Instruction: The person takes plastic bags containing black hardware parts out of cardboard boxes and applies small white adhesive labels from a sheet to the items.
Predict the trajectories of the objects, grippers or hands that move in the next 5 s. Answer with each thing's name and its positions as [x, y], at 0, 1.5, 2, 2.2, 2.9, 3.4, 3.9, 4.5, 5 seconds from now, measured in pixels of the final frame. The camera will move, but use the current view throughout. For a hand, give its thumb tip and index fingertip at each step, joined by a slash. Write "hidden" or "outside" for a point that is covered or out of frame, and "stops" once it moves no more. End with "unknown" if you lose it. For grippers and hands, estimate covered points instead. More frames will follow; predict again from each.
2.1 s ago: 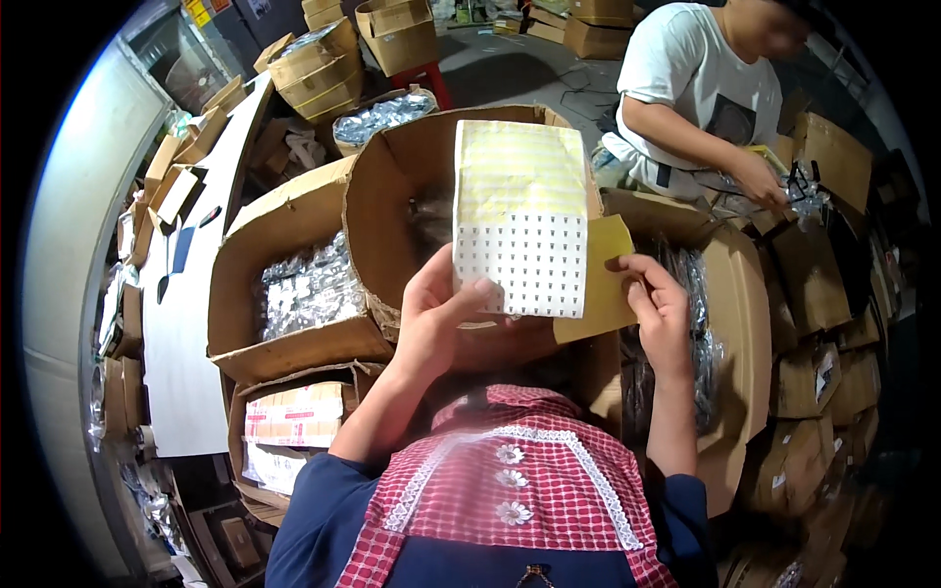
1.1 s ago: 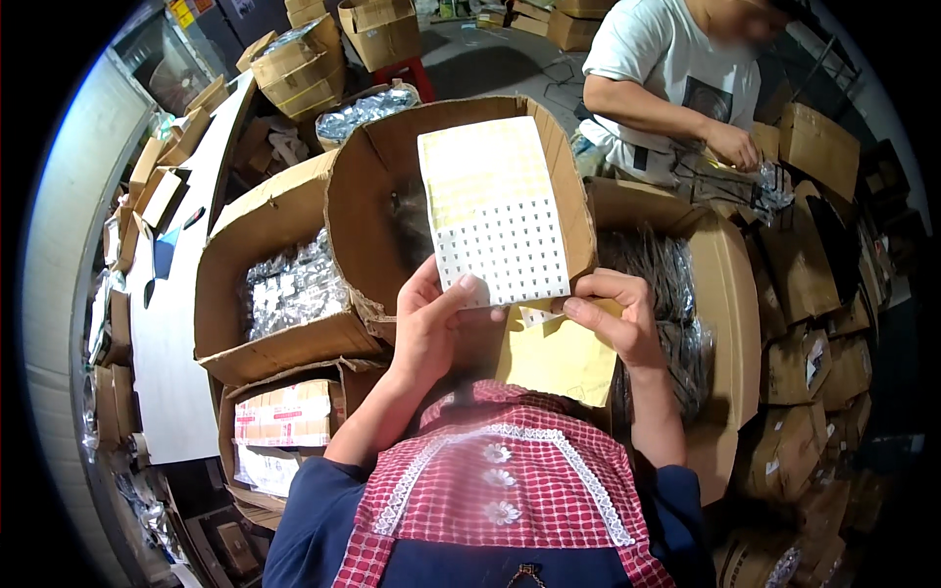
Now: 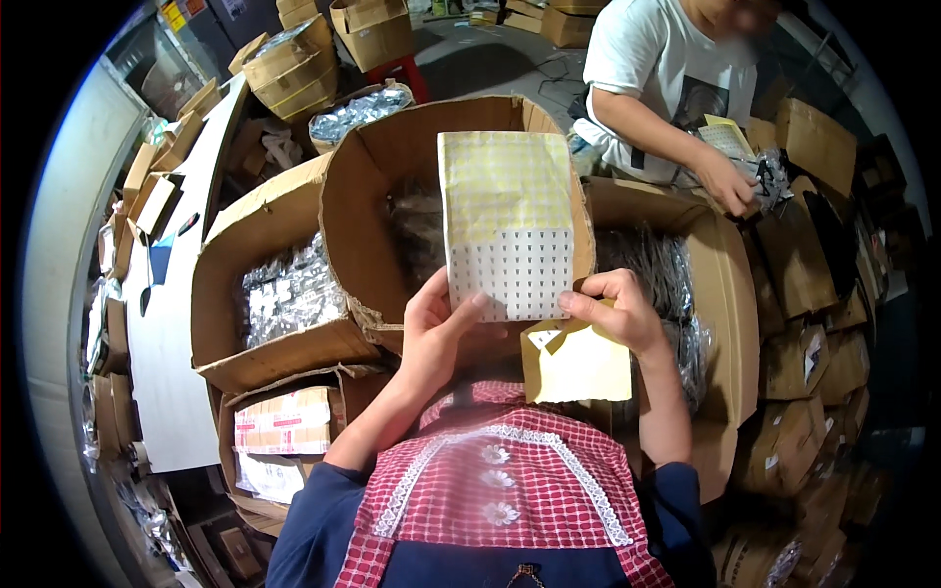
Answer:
large white and yellow label sheet: [507, 228] [547, 262] [555, 272] [559, 274] [556, 278] [560, 282] [585, 275] [532, 306] [556, 297]
small torn yellow label sheet: [578, 362] [606, 369] [606, 370] [608, 372] [604, 380] [602, 381] [615, 380] [643, 380] [597, 380]
left hand: [483, 293]/[481, 263] [507, 320]/[509, 290] [508, 326]/[508, 286] [494, 331]/[489, 267] [491, 360]/[505, 285] [502, 361]/[525, 310] [533, 375]/[561, 346] [489, 308]/[514, 293] [553, 351]/[562, 330]
right hand: [566, 304]/[567, 308] [590, 300]/[583, 306] [595, 298]/[583, 305] [602, 302]/[588, 306] [603, 303]/[589, 314] [605, 302]/[589, 313] [626, 295]/[610, 307] [676, 361]/[669, 324] [636, 351]/[625, 326]

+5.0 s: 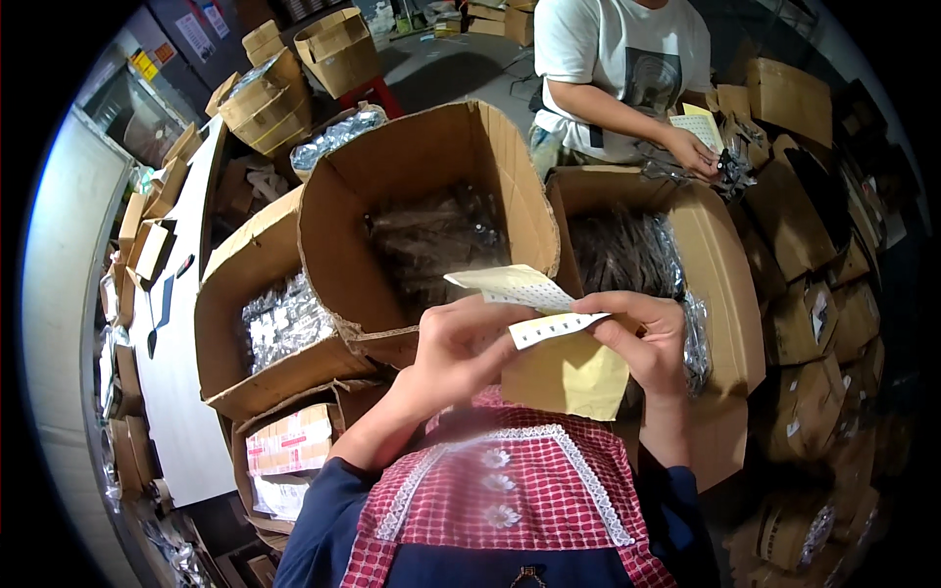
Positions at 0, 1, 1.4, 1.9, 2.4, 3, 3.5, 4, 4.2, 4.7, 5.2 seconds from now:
large white and yellow label sheet: [512, 287] [490, 278] [498, 277] [510, 266] [510, 261] [530, 272] [530, 265] [533, 259] [540, 260] [547, 256] [553, 257]
small torn yellow label sheet: [565, 363] [502, 330] [511, 342] [527, 350] [521, 351] [530, 362] [526, 367] [523, 372] [524, 375] [525, 379] [525, 382]
left hand: [517, 340]/[523, 318] [473, 325]/[482, 303] [472, 334]/[486, 311] [477, 353]/[514, 333] [490, 342]/[508, 325] [473, 359]/[516, 337] [476, 363]/[514, 343] [471, 376]/[510, 348] [476, 368]/[514, 351] [476, 380]/[516, 356] [483, 373]/[517, 363]
right hand: [601, 328]/[583, 304] [586, 301]/[567, 284] [575, 289]/[564, 281] [590, 284]/[587, 282] [590, 299]/[585, 294] [598, 302]/[589, 301] [598, 304]/[588, 299] [598, 300]/[591, 298] [604, 297]/[595, 295] [611, 293]/[604, 293] [616, 286]/[608, 284]

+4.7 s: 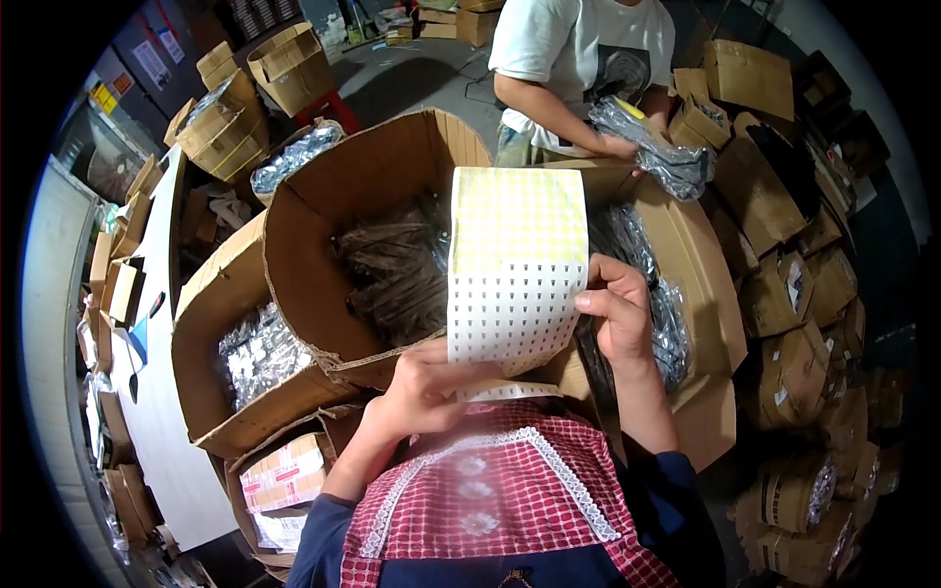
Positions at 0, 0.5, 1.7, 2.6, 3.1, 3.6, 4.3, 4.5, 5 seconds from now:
large white and yellow label sheet: [518, 268] [525, 268] [563, 284] [531, 288] [505, 292] [499, 291] [503, 274] [554, 239] [475, 220]
small torn yellow label sheet: [509, 392] [509, 396] [539, 397] [546, 365] [524, 344] [519, 342] [539, 331] [524, 283] [547, 333]
clear plastic bag with black hardware: hidden hidden hidden hidden hidden [630, 353] [710, 333] [719, 369] [487, 421]
left hand: [460, 398]/[497, 371] [466, 391]/[499, 378] [488, 400]/[532, 376] [510, 363]/[537, 345] [485, 344]/[494, 323] [480, 344]/[487, 323] [480, 319]/[489, 301] [492, 276]/[505, 253] [508, 284]/[527, 261]
right hand: [587, 298]/[580, 299] [591, 291]/[582, 290] [619, 294]/[619, 301] [596, 366]/[577, 332] [627, 351]/[636, 340] [609, 347]/[619, 324] [735, 322]/[732, 314] [738, 359]/[727, 359] [507, 453]/[478, 427]

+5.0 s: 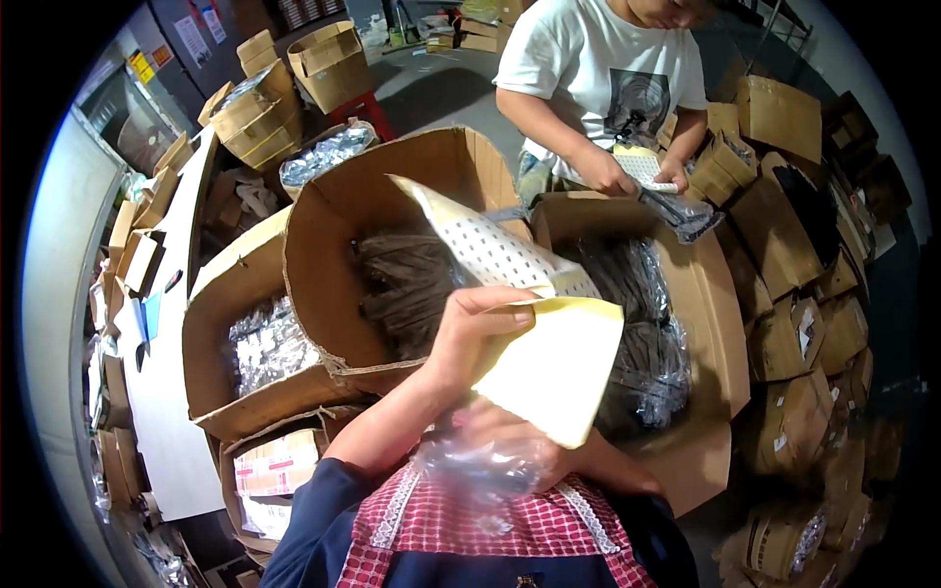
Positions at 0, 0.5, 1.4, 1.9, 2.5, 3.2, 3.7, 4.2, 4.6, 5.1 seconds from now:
large white and yellow label sheet: [493, 247] [457, 266] [501, 303] [536, 288] [528, 285] [528, 269] [542, 277] [530, 269] [507, 327] [484, 333]
small torn yellow label sheet: [550, 365] [520, 355] [513, 402] [506, 399] [501, 393] [512, 393] [515, 390] [517, 391] [515, 406] [499, 409]
clear plastic bag with black hardware: [482, 441] [451, 405] [447, 426] [444, 431] [447, 437] [450, 431] [453, 431] [452, 431] [451, 438] [445, 439]
left hand: [518, 313]/[540, 291] [494, 343]/[506, 320] [490, 379]/[496, 364] [479, 390]/[488, 365] [485, 383]/[489, 361] [487, 379]/[498, 356] [488, 379]/[505, 352] [485, 379]/[502, 354] [486, 392]/[502, 372] [473, 395]/[491, 380]
right hand: [497, 474]/[472, 446] [607, 338]/[602, 327] [590, 340]/[581, 266] [608, 307]/[619, 266] [594, 306]/[589, 253] [582, 328]/[579, 280] [597, 310]/[604, 257] [583, 310]/[587, 254] [517, 370]/[509, 299] [515, 367]/[521, 316]

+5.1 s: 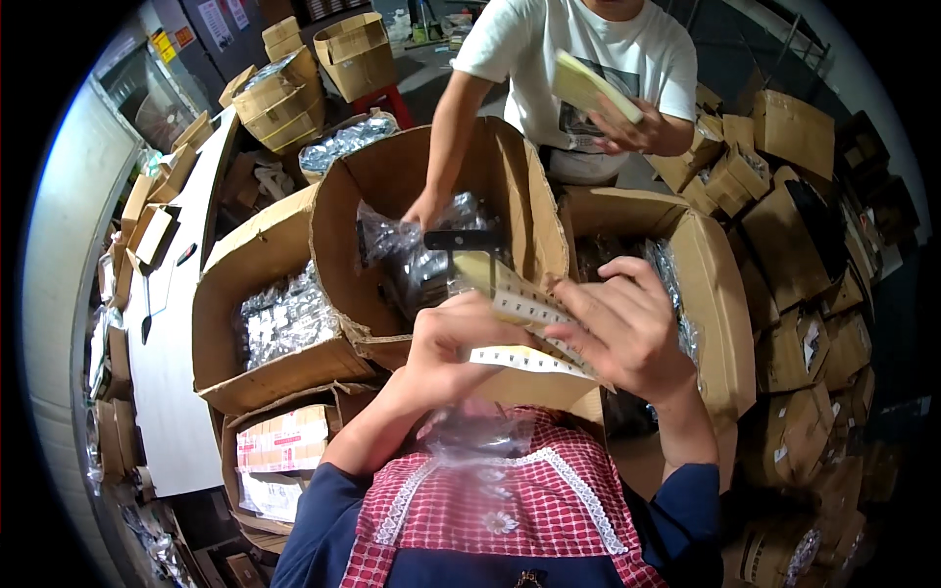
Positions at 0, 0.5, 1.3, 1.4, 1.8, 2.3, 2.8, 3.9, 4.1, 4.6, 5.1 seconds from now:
large white and yellow label sheet: [522, 297] [511, 269] [367, 279] [372, 288] [394, 315] [421, 296] [494, 281] [471, 188] [453, 219] [412, 220] [400, 246]
small torn yellow label sheet: [531, 375] [514, 364] [355, 399] [352, 413] [354, 461] [358, 459] [384, 364] [403, 316] [396, 325] [395, 338] [400, 344]
clear plastic bag with black hardware: [475, 404] [456, 401] [349, 451] [351, 466] [374, 518] [383, 517] [392, 445] [364, 375] stops
left hand: [506, 360]/[524, 345] [476, 353]/[494, 334] [333, 400]/[337, 378] [329, 413]/[333, 394] [323, 469]/[321, 448] [321, 464]/[319, 445] [340, 358]/[339, 335] [382, 300]/[389, 283] [379, 302]/[385, 281] [370, 317]/[379, 311] [378, 305]/[390, 293]
right hand: [551, 331]/[560, 280] [563, 265]/[544, 243] [402, 295]/[399, 266] [405, 299]/[402, 271] [448, 326]/[437, 297] [488, 333]/[474, 298] [546, 312]/[537, 267] [509, 203]/[510, 172] [486, 215]/[493, 183] [446, 220]/[460, 168] [427, 244]/[447, 189]

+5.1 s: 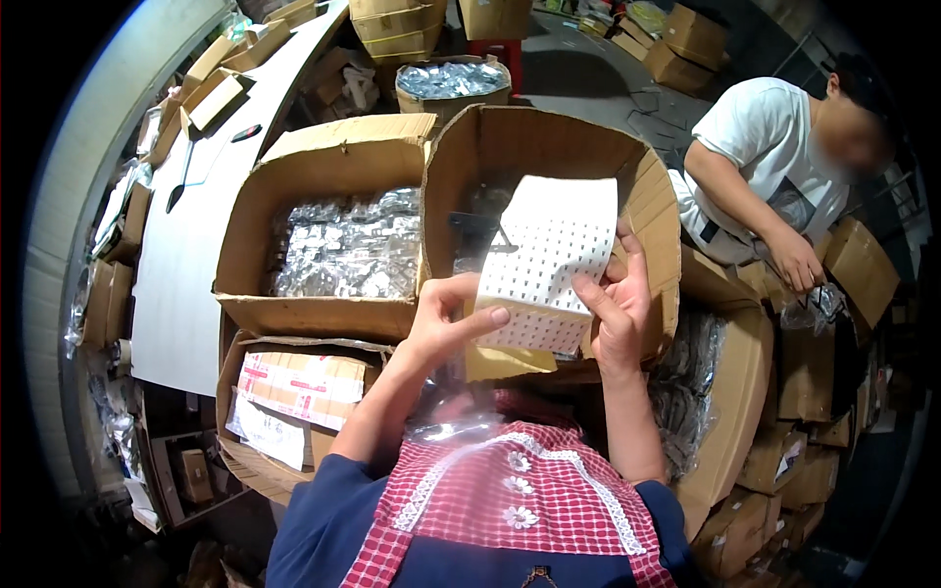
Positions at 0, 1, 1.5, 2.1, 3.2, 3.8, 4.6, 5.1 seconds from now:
large white and yellow label sheet: [548, 260] [543, 257] [529, 266] [538, 244] [537, 238] [523, 241] [516, 233] [498, 239]
left hand: [502, 315]/[510, 299] [509, 320]/[513, 298] [511, 322]/[514, 309] [506, 323]/[507, 305] [465, 304]/[485, 296] [477, 311]/[491, 300] [484, 309]/[494, 296] [482, 315]/[491, 305]
right hand: [583, 277]/[615, 222] [530, 314]/[533, 298] [530, 313]/[537, 303] [579, 283]/[598, 247] unknown

